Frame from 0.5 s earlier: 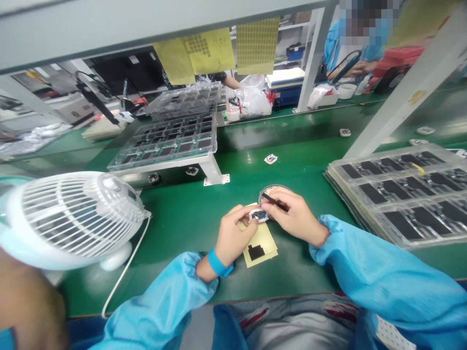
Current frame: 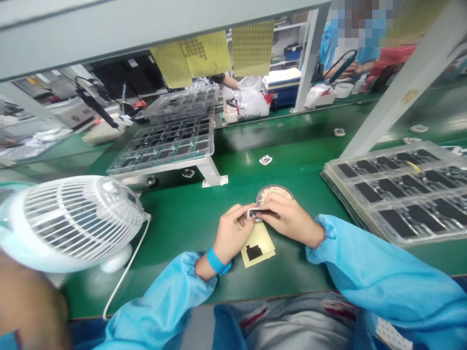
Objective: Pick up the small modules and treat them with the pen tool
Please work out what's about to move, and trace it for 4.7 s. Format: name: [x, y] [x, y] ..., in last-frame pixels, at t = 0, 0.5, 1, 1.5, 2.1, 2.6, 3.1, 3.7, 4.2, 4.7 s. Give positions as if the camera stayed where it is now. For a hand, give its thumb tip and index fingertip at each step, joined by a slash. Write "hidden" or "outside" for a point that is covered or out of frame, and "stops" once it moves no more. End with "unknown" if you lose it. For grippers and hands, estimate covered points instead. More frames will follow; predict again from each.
black pen tool: [267, 212] [283, 184] [286, 194] [263, 221] [270, 213] [269, 216] [270, 214] [275, 213] outside outside
small white module: [253, 214] [245, 162] [229, 161] stops
small white module: [266, 159] [266, 159] [265, 162] [241, 226] [242, 228] [242, 227] [243, 228] [245, 229] [253, 221] [255, 226]
left hand: [252, 218]/[258, 207] [245, 165]/[245, 157] [269, 169]/[264, 164] [249, 224]/[252, 219] [247, 225]/[253, 220] [247, 225]/[253, 221] [245, 228]/[253, 221] [246, 230]/[253, 222] [257, 221]/[253, 212] [263, 223]/[259, 215]
right hand: [261, 216]/[255, 212] [281, 187]/[278, 188] [272, 203]/[272, 208] [250, 235]/[252, 231] [257, 219]/[256, 218] [255, 222]/[253, 220] [254, 227]/[255, 223] [260, 226]/[261, 226] [455, 142]/outside [459, 161]/outside

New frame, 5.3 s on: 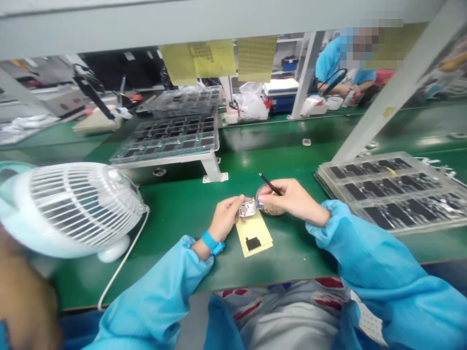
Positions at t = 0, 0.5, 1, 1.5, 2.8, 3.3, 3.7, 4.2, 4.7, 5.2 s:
black pen tool: [270, 185] [268, 194] [269, 192] [266, 191] [284, 199] [276, 195] [275, 196] [285, 211] [268, 200] [267, 199]
small white module: [248, 208] [251, 203] [252, 201] [251, 201] [258, 211] [260, 213] [260, 213] [251, 203] [257, 204] [256, 206]
small black screen with flex cable: [258, 197] [254, 199] [254, 199] [253, 200] [258, 207] [261, 208] [259, 210] [252, 200] [254, 202] [256, 204]
left hand: [246, 196]/[251, 201] [244, 198]/[251, 192] [256, 208]/[254, 192] [254, 207]/[254, 193] [256, 208]/[259, 200] [259, 210]/[261, 201] [259, 211]/[262, 202] [251, 202]/[250, 194] [257, 207]/[259, 199] [260, 212]/[262, 200]
right hand: [261, 200]/[262, 197] [256, 206]/[259, 211] [257, 201]/[262, 209] [256, 202]/[257, 196] [266, 208]/[267, 206] [265, 195]/[270, 200] [265, 194]/[271, 199] [271, 209]/[270, 214] [252, 207]/[255, 206] [253, 204]/[253, 207]

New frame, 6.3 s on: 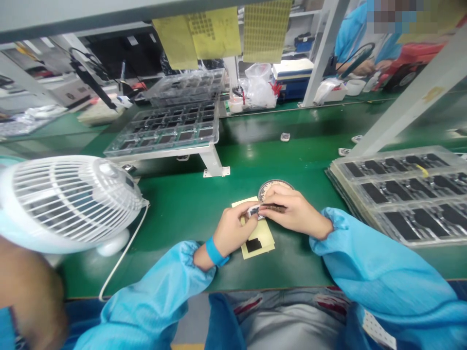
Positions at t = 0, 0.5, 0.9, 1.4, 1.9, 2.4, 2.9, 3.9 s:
black pen tool: [272, 207] [269, 207] [287, 182] [300, 175] [270, 209] [268, 212] [261, 217] [269, 204]
small white module: [255, 211] [254, 211] [247, 155] [239, 155] [232, 155] stops
small white module: [285, 137] [285, 137] [285, 137] [280, 135] [272, 147] [268, 149] [241, 203] [241, 218]
left hand: [256, 216]/[263, 206] [255, 215]/[262, 204] [249, 155]/[250, 153] [285, 142]/[275, 133] [266, 157]/[265, 152] [274, 152]/[268, 149] [246, 194]/[246, 195] [244, 217]/[251, 212]
right hand: [262, 211]/[259, 208] [267, 210]/[261, 209] [285, 184]/[278, 183] [293, 175]/[302, 191] [260, 216]/[263, 212] [260, 219]/[261, 216] [251, 228]/[255, 222] [255, 211]/[255, 209]

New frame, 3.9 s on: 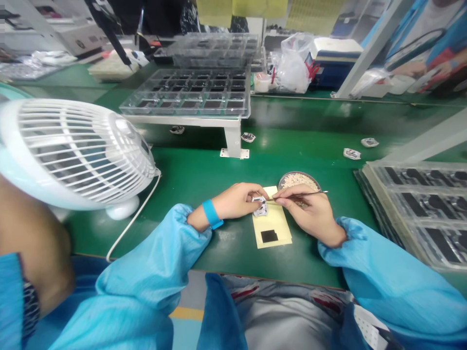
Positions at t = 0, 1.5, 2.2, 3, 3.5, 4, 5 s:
black pen tool: [298, 195] [295, 204] [294, 204] [300, 204] [298, 204] [297, 202] [315, 207]
small white module: [260, 205] [261, 216] [260, 216] [264, 217] [265, 213] [266, 213] [263, 199]
left hand: [262, 205]/[269, 201] [260, 215]/[267, 210] [260, 215]/[267, 211] [268, 212]/[274, 210] [270, 209]/[277, 204] [271, 209]/[279, 203] [266, 197]/[268, 185]
right hand: [280, 200]/[280, 198] [277, 213]/[276, 211] [276, 214]/[275, 210] [283, 212]/[284, 208] [282, 213]/[282, 209] [282, 211]/[283, 206] [305, 211]/[303, 217]

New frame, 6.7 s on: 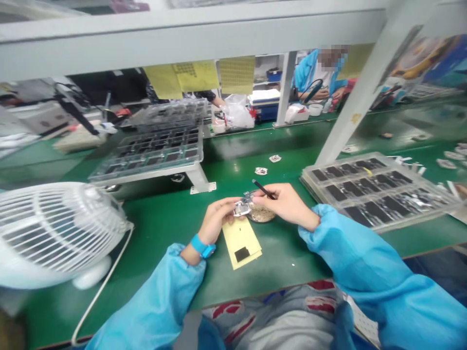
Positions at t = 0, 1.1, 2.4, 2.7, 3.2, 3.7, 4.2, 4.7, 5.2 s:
black pen tool: [263, 190] [261, 199] [263, 200] [259, 200] [258, 200] [256, 200] [279, 201] [275, 205] [281, 193]
small white module: [242, 208] [245, 207] [251, 212] [248, 209] [249, 210] [246, 211] [242, 208] [241, 206] [245, 209]
small black screen with flex cable: [247, 198] [245, 206] [247, 215] [247, 209] [248, 210] [248, 211] [244, 207] [242, 205] [246, 207]
left hand: [238, 202]/[244, 199] [248, 213]/[246, 197] [255, 218]/[255, 205] [252, 214]/[251, 201] [252, 212]/[253, 203] [249, 210]/[249, 203] [243, 205]/[242, 204] [241, 204]/[240, 203] [245, 207]/[243, 206]
right hand: [254, 200]/[253, 198] [251, 206]/[252, 210] [248, 214]/[254, 213] [251, 209]/[248, 205] [250, 208]/[251, 208] [249, 208]/[248, 208] [270, 204]/[266, 203] [265, 208]/[259, 208] [272, 200]/[267, 204]

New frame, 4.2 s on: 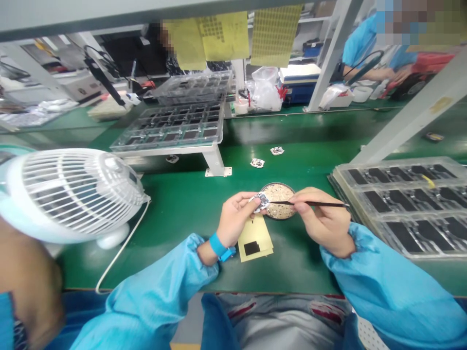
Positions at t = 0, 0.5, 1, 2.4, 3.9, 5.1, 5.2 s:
black pen tool: [310, 203] [302, 207] [313, 194] [287, 198] [280, 209] [294, 190] [286, 202]
small white module: [260, 201] [259, 200] [263, 204] [267, 207] [261, 210] [260, 145] [260, 145]
small black screen with flex cable: [262, 200] [260, 198] [264, 202] [266, 209] [263, 209] hidden hidden
left hand: [261, 199]/[260, 196] [260, 197]/[258, 196] [264, 201]/[261, 199] [268, 213]/[272, 200] [264, 214]/[273, 201] [248, 162]/[242, 159] [249, 164]/[241, 160]
right hand: [297, 204]/[292, 202] [289, 208]/[283, 208] [299, 200]/[292, 203] [265, 205]/[275, 211] [274, 213]/[269, 209] [283, 199]/[282, 198] [274, 212]/[274, 208]

